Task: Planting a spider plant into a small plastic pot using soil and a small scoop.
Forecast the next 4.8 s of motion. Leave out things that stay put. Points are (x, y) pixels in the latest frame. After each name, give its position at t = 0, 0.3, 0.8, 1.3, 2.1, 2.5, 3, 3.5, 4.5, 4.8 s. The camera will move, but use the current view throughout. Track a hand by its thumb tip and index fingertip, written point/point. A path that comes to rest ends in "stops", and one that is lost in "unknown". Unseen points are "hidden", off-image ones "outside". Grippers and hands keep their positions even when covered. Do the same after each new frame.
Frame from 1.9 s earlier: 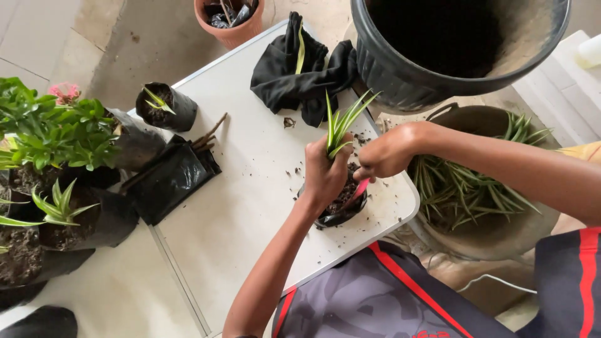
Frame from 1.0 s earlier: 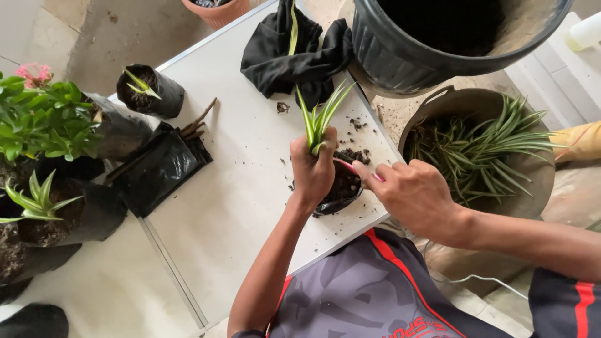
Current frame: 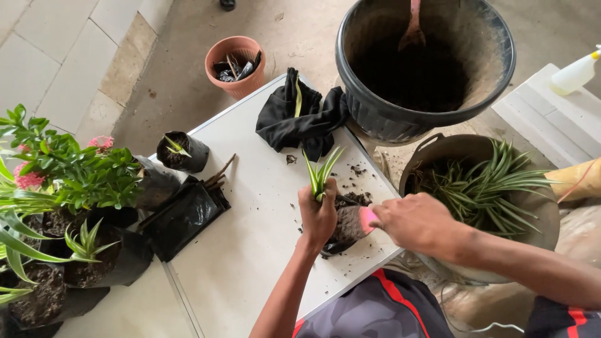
pink plastic scoop: (361, 221) (356, 234) (350, 235) (355, 230) (357, 217) (354, 211) (357, 213) (356, 227) (350, 196) (354, 194)
spider plant with long striped leaves: (319, 180) (318, 180) (317, 181) (316, 183) (316, 186) (317, 192) (316, 194) (314, 194) (311, 202) (309, 204)
left hand: (328, 181)/(337, 199) (329, 182)/(338, 198) (328, 184)/(337, 199) (326, 187)/(337, 199) (323, 186)/(335, 203) (325, 194)/(336, 213) (324, 198)/(338, 210) (321, 196)/(336, 207) (322, 196)/(331, 217) (320, 197)/(332, 216)
right hand: (371, 222)/(382, 219) (372, 228)/(376, 228) (364, 229)/(375, 232) (363, 232)/(381, 230) (366, 221)/(373, 215) (363, 213)/(369, 211) (368, 217)/(374, 211) (365, 231)/(374, 224) (355, 191)/(359, 186) (365, 195)/(375, 193)

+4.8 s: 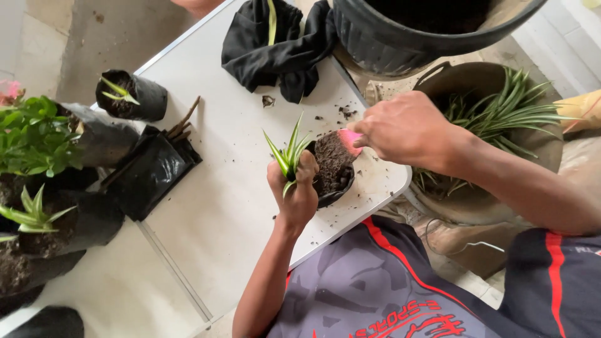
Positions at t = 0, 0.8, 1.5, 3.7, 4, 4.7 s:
pink plastic scoop: (345, 144) (349, 132) hidden outside outside (401, 88)
right hand: (358, 145)/(370, 141) (361, 134)/(366, 123) outside outside/(388, 1) outside (433, 96)/(409, 68)

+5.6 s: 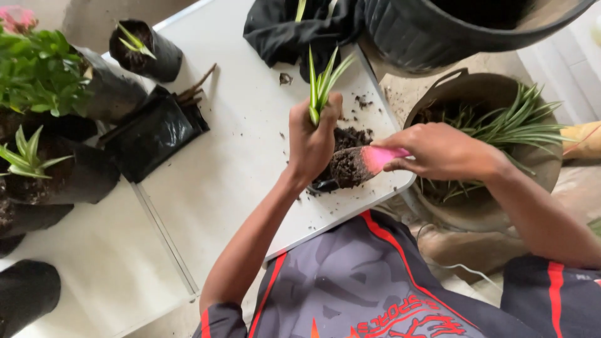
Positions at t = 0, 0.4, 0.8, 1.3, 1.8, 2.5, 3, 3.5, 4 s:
pink plastic scoop: (368, 161) (360, 155) (350, 160) (348, 160) (356, 152) (362, 155) (361, 162) (355, 151) (393, 98)
spider plant with long striped leaves: (318, 97) (323, 99) (318, 101) (320, 104) (321, 114) (314, 113) (310, 112) (312, 114) (313, 124)
left hand: (333, 96)/(336, 124) (339, 99)/(345, 124) (333, 105)/(339, 125) (334, 108)/(336, 135) (339, 115)/(337, 141) (330, 111)/(334, 140) (328, 112)/(333, 141) (329, 114)/(335, 142) (337, 132)/(343, 133)
right hand: (382, 167)/(379, 149) (368, 155)/(390, 151) (358, 146)/(370, 147) (352, 151)/(373, 151) (364, 159)/(372, 148) (369, 169)/(378, 156) (369, 172)/(377, 164) (369, 159)/(373, 146) (405, 107)/(407, 94)

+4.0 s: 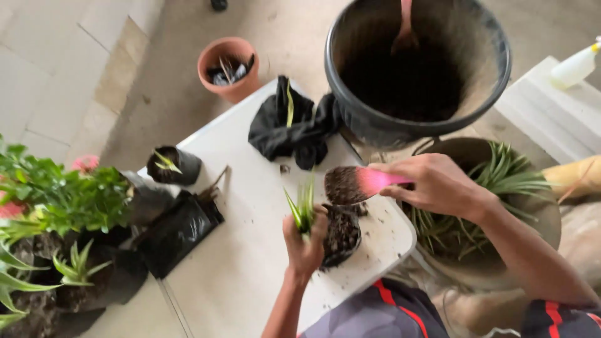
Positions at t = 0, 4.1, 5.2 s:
pink plastic scoop: (364, 182) (379, 97) (394, 97)
left hand: (323, 216)/(330, 215) (308, 213)/(321, 223) (315, 214)/(328, 223)
right hand: (374, 189)/(376, 177) (384, 92)/(387, 100) (399, 89)/(397, 99)

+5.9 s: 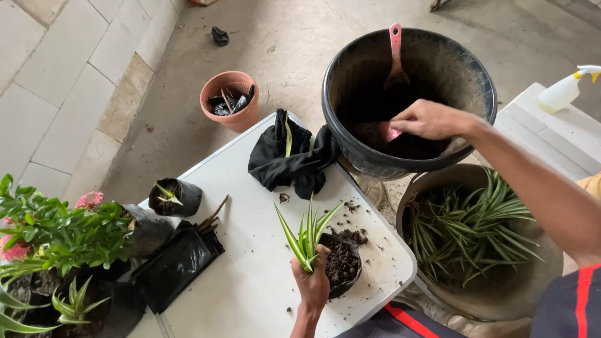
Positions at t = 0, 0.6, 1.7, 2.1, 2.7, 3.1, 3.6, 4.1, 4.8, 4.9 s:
pink plastic scoop: (387, 131) (411, 117) (354, 250) (357, 254) (340, 253) (330, 247) (346, 252) (351, 253) (346, 267) (345, 266)
spider plant with long striped leaves: (307, 246) (297, 246) (301, 260) (300, 264) (288, 306) (300, 309) (288, 295) (293, 273) (297, 252) (295, 255)
left hand: (320, 249)/(331, 253) (310, 246)/(325, 253) (311, 256)/(327, 263) (310, 261)/(327, 264) (294, 290)/(320, 298) (305, 296)/(328, 299) (292, 282)/(320, 291) (293, 267)/(320, 270) (305, 248)/(321, 253) (303, 251)/(318, 254)
right hand: (390, 125)/(386, 138) (431, 116)/(422, 107) (367, 258)/(348, 247) (372, 268)/(372, 259) (348, 249)/(355, 247) (340, 239)/(342, 238) (357, 256)/(357, 247) (369, 260)/(369, 257) (364, 272)/(351, 257) (363, 274)/(349, 258)

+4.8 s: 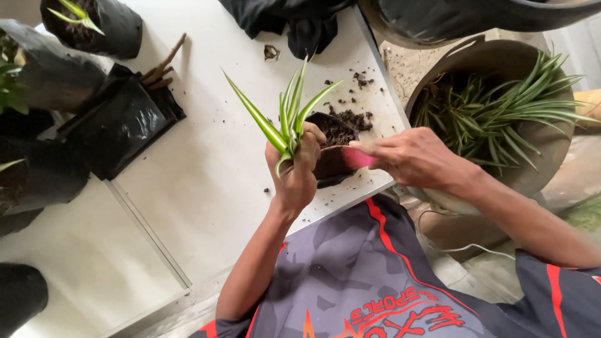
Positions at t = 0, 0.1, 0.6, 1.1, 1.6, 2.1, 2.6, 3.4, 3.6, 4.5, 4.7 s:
pink plastic scoop: (347, 159) (347, 159) (344, 165) (354, 158) (342, 165) (343, 155) (347, 157) (340, 145) (358, 142) (320, 148) (313, 148)
spider plant with long striped leaves: (288, 134) (286, 138) (290, 134) (309, 141) (309, 141) (309, 141) (309, 141) (363, 163) (368, 172) (380, 192) (366, 194)
left hand: (305, 133)/(326, 141) (302, 136)/(322, 142) (307, 137)/(326, 144) (321, 188)/(306, 203) (312, 196)/(302, 216) (313, 195)/(310, 213) (312, 197)/(304, 216) (316, 171)/(317, 162) (310, 178)/(320, 160) (329, 179)/(338, 167) (334, 200)/(335, 178)
right hand: (368, 168)/(355, 148) (367, 170)/(354, 149) (364, 173)/(351, 155) (364, 170)/(355, 150) (385, 154)/(336, 157) (380, 134)/(338, 146) (370, 140)/(331, 155) (386, 165)/(365, 165) (404, 148)/(360, 143) (353, 135)/(326, 138) (350, 134)/(320, 143)

